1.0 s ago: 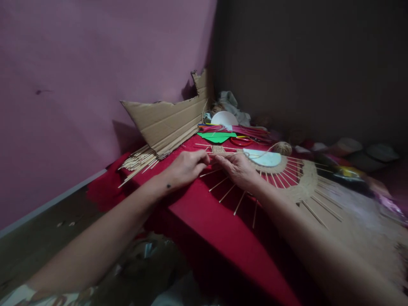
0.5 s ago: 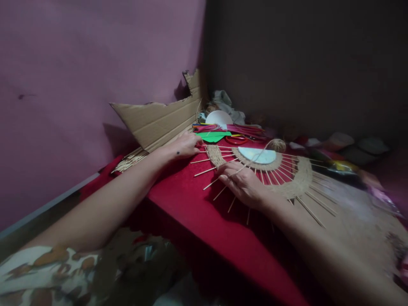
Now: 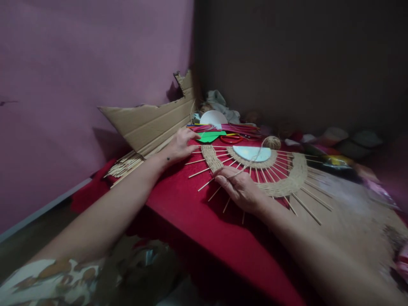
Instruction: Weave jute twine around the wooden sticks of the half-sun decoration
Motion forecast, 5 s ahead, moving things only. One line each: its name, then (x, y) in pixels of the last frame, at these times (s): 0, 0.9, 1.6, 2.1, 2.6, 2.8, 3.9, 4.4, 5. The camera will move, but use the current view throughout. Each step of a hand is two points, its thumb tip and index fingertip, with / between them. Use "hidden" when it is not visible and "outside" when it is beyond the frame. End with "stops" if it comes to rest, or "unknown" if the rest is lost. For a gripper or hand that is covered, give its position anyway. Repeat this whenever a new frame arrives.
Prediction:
jute twine strand: (229, 177) (233, 171) (214, 190) (212, 184) (208, 177) (208, 178) (223, 176) (230, 173) (254, 189)
left hand: (199, 148)/(201, 142) (207, 172)/(213, 164) (206, 182)/(209, 182) (191, 193)/(208, 186) (191, 194)/(205, 178) (190, 196)/(206, 176) (199, 212)/(206, 197) unknown
right hand: (217, 177)/(215, 185) (225, 169)/(220, 180) (210, 197)/(206, 202) (211, 182)/(208, 187) (207, 181)/(205, 184) (208, 178)/(205, 182) (221, 178)/(225, 188) (227, 178)/(239, 191) (244, 196)/(237, 204)

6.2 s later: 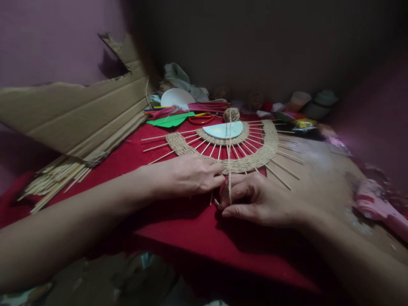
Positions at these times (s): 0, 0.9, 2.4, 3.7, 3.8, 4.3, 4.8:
jute twine strand: (229, 189) (225, 196) (253, 147) (249, 205) (249, 211) (253, 198) (251, 216)
left hand: (214, 181)/(218, 185) (216, 177)/(215, 180) (208, 170)/(207, 164) (229, 176)/(228, 169) (228, 177)/(229, 167) (229, 178)/(231, 167) (232, 177)/(228, 184)
right hand: (222, 215)/(224, 222) (223, 223)/(230, 233) (248, 154)/(253, 169) (259, 213)/(259, 222) (259, 217)/(260, 227) (262, 212)/(262, 217) (261, 222)/(259, 235)

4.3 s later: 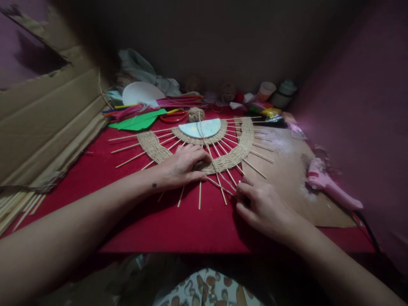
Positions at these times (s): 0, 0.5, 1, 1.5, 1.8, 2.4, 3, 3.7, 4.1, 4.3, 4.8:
jute twine strand: (231, 192) (230, 209) (226, 201) (224, 203) (225, 202) (235, 179) (240, 167) (238, 174) (249, 191) stops
left hand: (208, 177)/(209, 166) (211, 176)/(209, 183) (207, 176)/(222, 185) (210, 178)/(219, 184) (224, 189)/(219, 190) (217, 179)/(216, 181) (206, 173)/(208, 166) (229, 171)/(222, 177) (227, 171)/(219, 176) (228, 172)/(223, 175) (231, 174)/(232, 176)
right hand: (239, 203)/(240, 208) (238, 213)/(238, 224) (236, 203)/(236, 208) (235, 203)/(235, 208) (237, 204)/(236, 209) (245, 178)/(244, 181) (248, 165)/(248, 170) (245, 173)/(240, 176) (257, 192)/(255, 198) (260, 202)/(259, 206) (260, 201)/(257, 204)

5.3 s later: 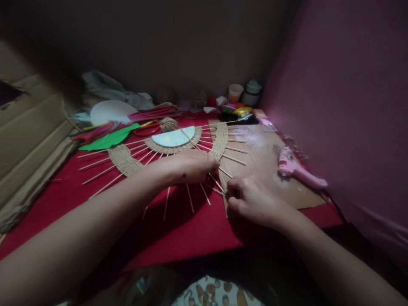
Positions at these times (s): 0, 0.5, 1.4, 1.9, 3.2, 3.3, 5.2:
jute twine strand: (223, 193) (224, 195) (218, 174) (218, 161) (233, 175) (236, 175) (193, 84)
left hand: (203, 177)/(210, 179) (208, 176)/(206, 179) (198, 177)/(195, 170) (208, 173)/(199, 165) (206, 175)/(202, 167) (205, 175)/(202, 168) (205, 179)/(205, 168)
right hand: (236, 200)/(233, 204) (235, 198)/(232, 202) (220, 162)/(221, 164) (217, 161)/(222, 165) (243, 173)/(241, 175) (244, 173)/(243, 176) (188, 71)/(190, 65)

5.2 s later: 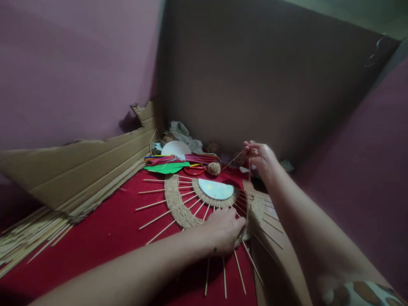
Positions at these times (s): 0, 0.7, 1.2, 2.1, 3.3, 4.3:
ball of jute twine: (214, 168) (226, 166) stops
jute twine strand: (247, 153) (249, 195) (250, 213) (279, 256) (251, 193) (255, 209)
half-sun stick and jute decoration: (212, 207) (213, 205) (214, 206) (214, 206) (225, 222) (220, 211)
left hand: (240, 244)/(241, 230) (240, 240)/(243, 227) (239, 239)/(242, 229) (239, 239)/(240, 228) (260, 270)/(259, 252) (244, 240)/(247, 229)
right hand: (247, 144)/(250, 142) (270, 216)/(253, 211) (259, 238)/(253, 239) (293, 256)/(289, 262) (282, 225)/(285, 233) (268, 229)/(269, 234)

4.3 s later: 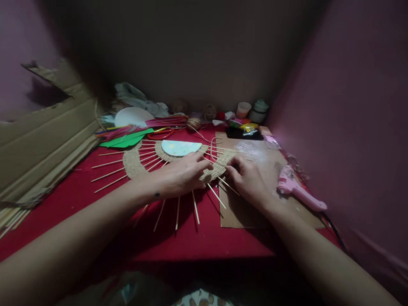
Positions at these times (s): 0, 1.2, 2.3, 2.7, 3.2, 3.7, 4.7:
jute twine strand: (215, 153) (240, 186) (245, 186) (244, 179) (243, 168) (241, 166) (248, 167)
left hand: (206, 181)/(210, 172) (215, 178)/(213, 168) (214, 179)/(213, 167) (213, 182)/(212, 169) (209, 183)/(210, 171) (227, 170)/(229, 169) (233, 168)/(230, 173)
right hand: (229, 167)/(229, 170) (249, 184)/(246, 186) (253, 185)/(250, 187) (253, 168)/(251, 170) (250, 163)/(248, 165) (248, 163)/(245, 165) (258, 164)/(252, 166)

